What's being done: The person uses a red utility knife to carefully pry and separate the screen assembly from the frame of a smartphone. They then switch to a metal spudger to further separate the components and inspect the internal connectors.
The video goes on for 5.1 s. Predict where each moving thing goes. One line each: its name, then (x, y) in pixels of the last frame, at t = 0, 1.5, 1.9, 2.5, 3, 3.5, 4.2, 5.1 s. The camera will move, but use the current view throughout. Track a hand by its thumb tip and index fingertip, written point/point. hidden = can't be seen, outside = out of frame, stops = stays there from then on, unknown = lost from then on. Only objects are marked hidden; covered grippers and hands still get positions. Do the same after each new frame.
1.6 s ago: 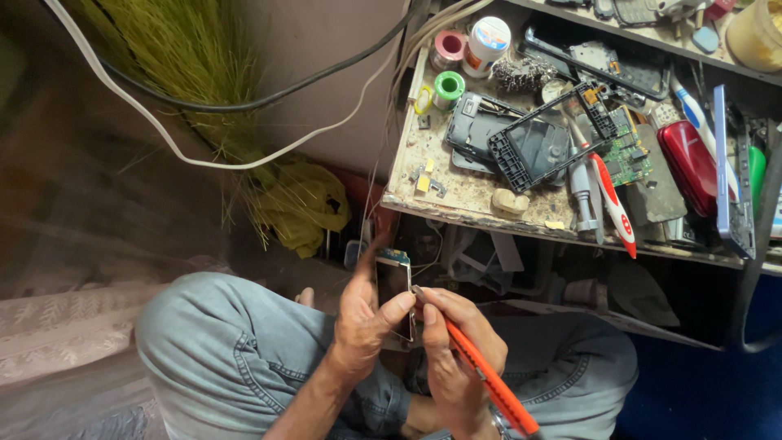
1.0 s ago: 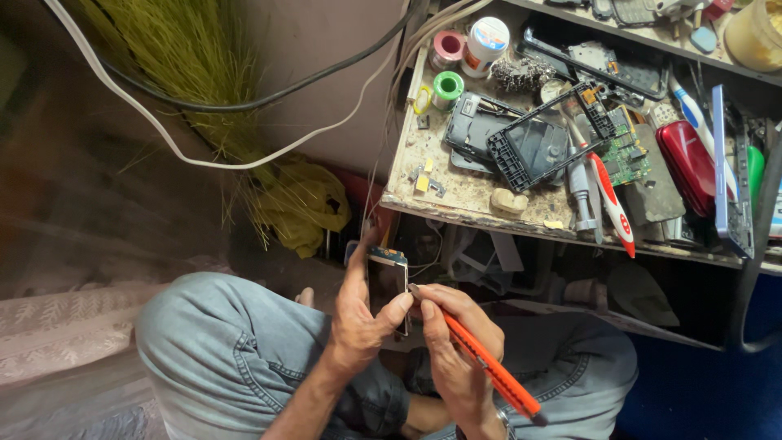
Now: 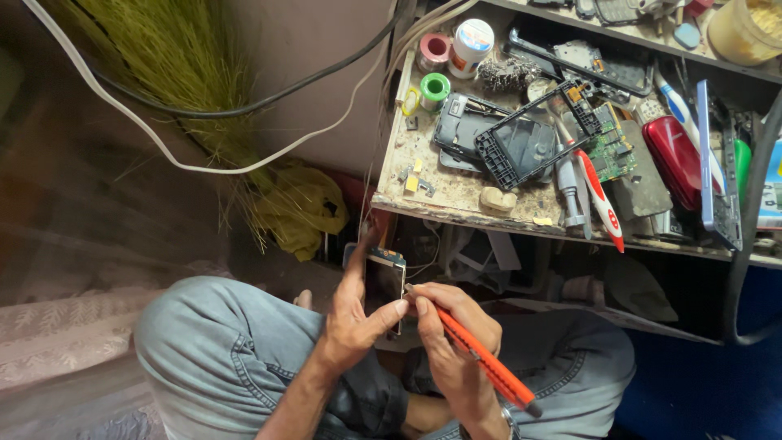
red utility knife: (475, 350) (491, 332) (487, 337) (489, 336) (499, 317) (498, 306) (493, 313) (481, 339)
left hand: (402, 307)/(371, 231) (403, 311)/(373, 228) (403, 311)/(374, 230) (406, 312)/(378, 229) (407, 315)/(381, 233) (404, 320)/(388, 238) (403, 318)/(387, 235) (405, 311)/(381, 233)

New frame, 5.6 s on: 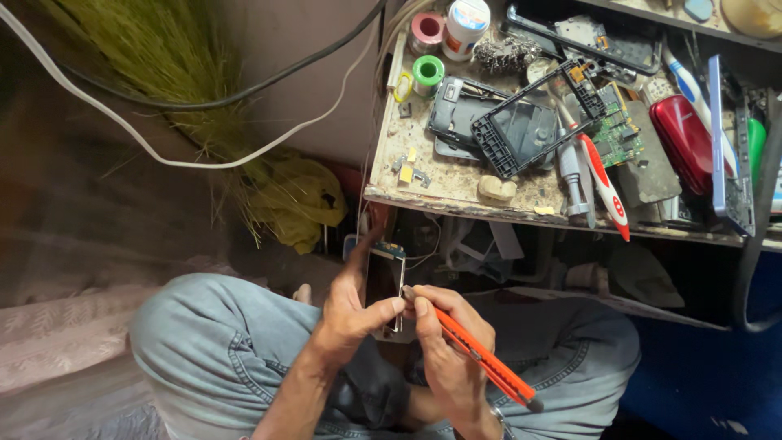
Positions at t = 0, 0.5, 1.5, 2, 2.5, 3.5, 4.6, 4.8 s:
phone screen assembly: (384, 286) (392, 292) (389, 287) (387, 286) (385, 287) (373, 273) (385, 278) (387, 279)
left hand: (400, 303)/(382, 226) (404, 311)/(395, 235) (401, 300)/(387, 231) (401, 301)/(382, 226) (399, 303)/(380, 228) (384, 276)/(368, 226) (402, 294)/(373, 224) (407, 294)/(373, 217)
right hand: (420, 304)/(415, 291) (432, 300)/(428, 286) (423, 300)/(424, 287) (421, 301)/(421, 287) (425, 296)/(418, 284) (418, 329)/(420, 316) (414, 317)/(423, 290) (418, 312)/(426, 290)

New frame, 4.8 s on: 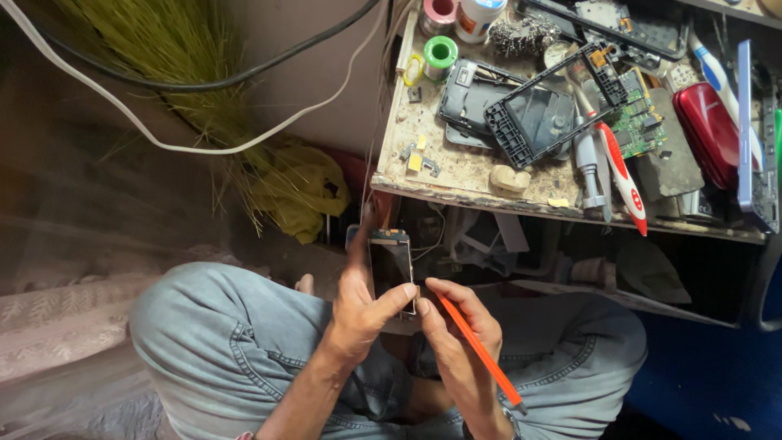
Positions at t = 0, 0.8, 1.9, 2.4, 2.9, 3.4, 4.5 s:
red utility knife: (472, 339) (478, 329) (503, 330) (493, 341) (486, 339) (493, 332) (499, 315)
left hand: (411, 288)/(378, 208) (401, 288)/(390, 214) (404, 298)/(398, 218) (409, 299)/(391, 216) (407, 295)/(374, 212) stops
right hand: (423, 305)/(430, 283) (424, 307)/(425, 282) (440, 295)/(436, 275) (434, 297)/(432, 278) (427, 294)/(425, 278) (431, 296)/(426, 281) (437, 292)/(428, 278)

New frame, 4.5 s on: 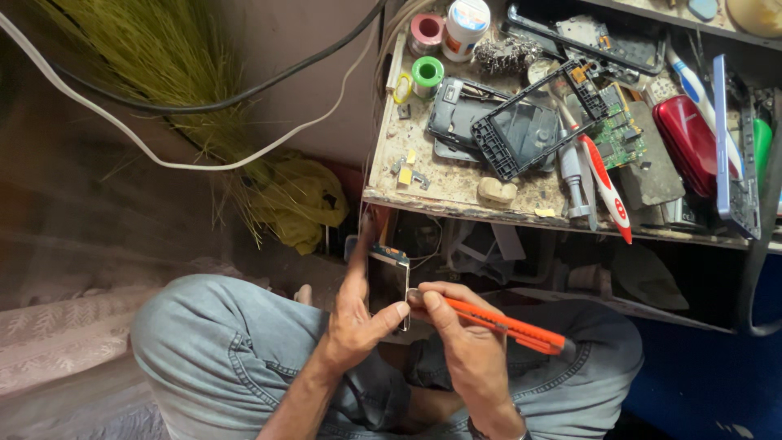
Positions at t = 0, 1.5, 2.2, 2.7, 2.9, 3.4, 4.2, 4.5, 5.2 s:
red utility knife: (492, 320) (494, 311) (500, 326) (532, 234) (528, 209) (518, 202) (508, 219) stops
phone screen assembly: (386, 287) (390, 289) (389, 285) (361, 219) (355, 168) (350, 156) (354, 163) stops
left hand: (403, 308)/(369, 225) (406, 310)/(376, 225) (403, 306)/(373, 215) (370, 187)/(344, 141) (392, 140)/(361, 94) (392, 127)/(350, 76) (389, 128)/(349, 76) (389, 133)/(349, 80) (389, 134)/(350, 83)
right hand: (431, 298)/(422, 285) (426, 297)/(420, 290) (424, 300)/(422, 288) (427, 225)/(427, 211) (422, 193)/(426, 177) (420, 183)/(423, 169) (416, 185)/(415, 176) (412, 182)/(411, 172) (417, 188)/(413, 178)

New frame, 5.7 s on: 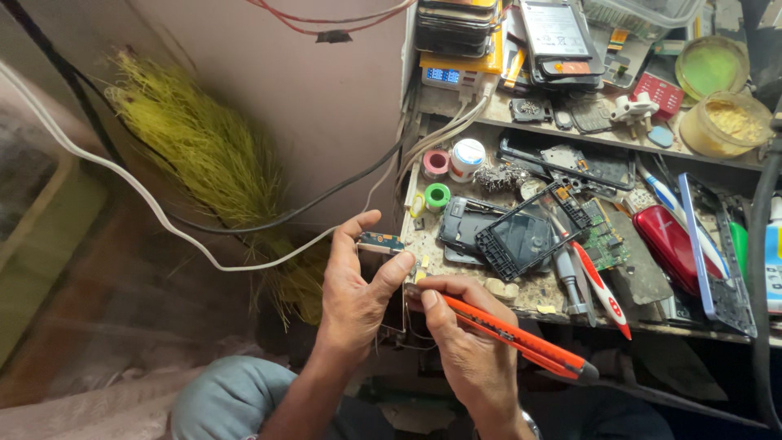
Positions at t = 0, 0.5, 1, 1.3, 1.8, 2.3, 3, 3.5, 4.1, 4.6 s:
red utility knife: (502, 330) (505, 324) (502, 329) (503, 312) (502, 322) (503, 320) (502, 318) (508, 323) (514, 305) (506, 330)

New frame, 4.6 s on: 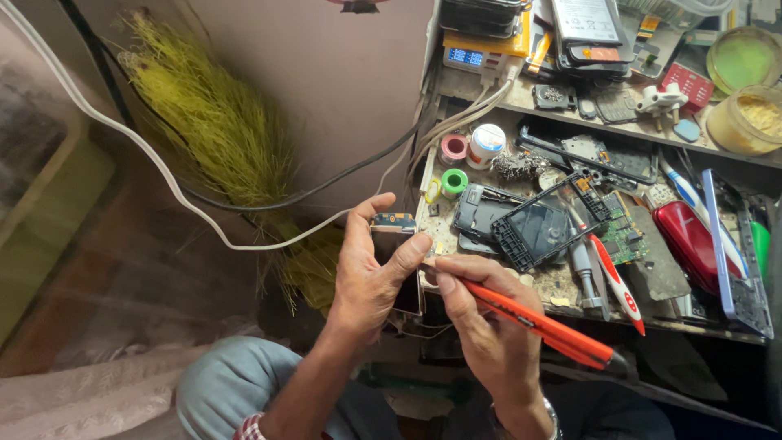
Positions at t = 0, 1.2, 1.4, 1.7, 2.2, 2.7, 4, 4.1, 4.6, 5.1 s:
red utility knife: (524, 317) (526, 305) (526, 314) (530, 305) (564, 357) (485, 369) (628, 337) (621, 344) (618, 348) (587, 268)
phone screen assembly: (396, 262) (398, 264) (396, 264) (401, 269) (382, 254) (393, 259) (481, 277) (476, 279) (461, 283) (414, 268)
left hand: (422, 240)/(393, 198) (426, 243)/(397, 199) (424, 244)/(397, 201) (433, 249)/(403, 200) (389, 224)/(374, 188) (383, 225)/(371, 200) (490, 341)/(475, 243) (497, 348)/(490, 249) (495, 334)/(450, 240) (444, 316)/(357, 222)
right hand: (446, 280)/(444, 264) (452, 279)/(445, 263) (450, 283)/(444, 265) (462, 282)/(455, 264) (512, 311)/(489, 280) (440, 331)/(458, 300) (535, 270)/(530, 250) (526, 272)/(523, 251) (520, 275)/(514, 255) (518, 304)/(504, 315)

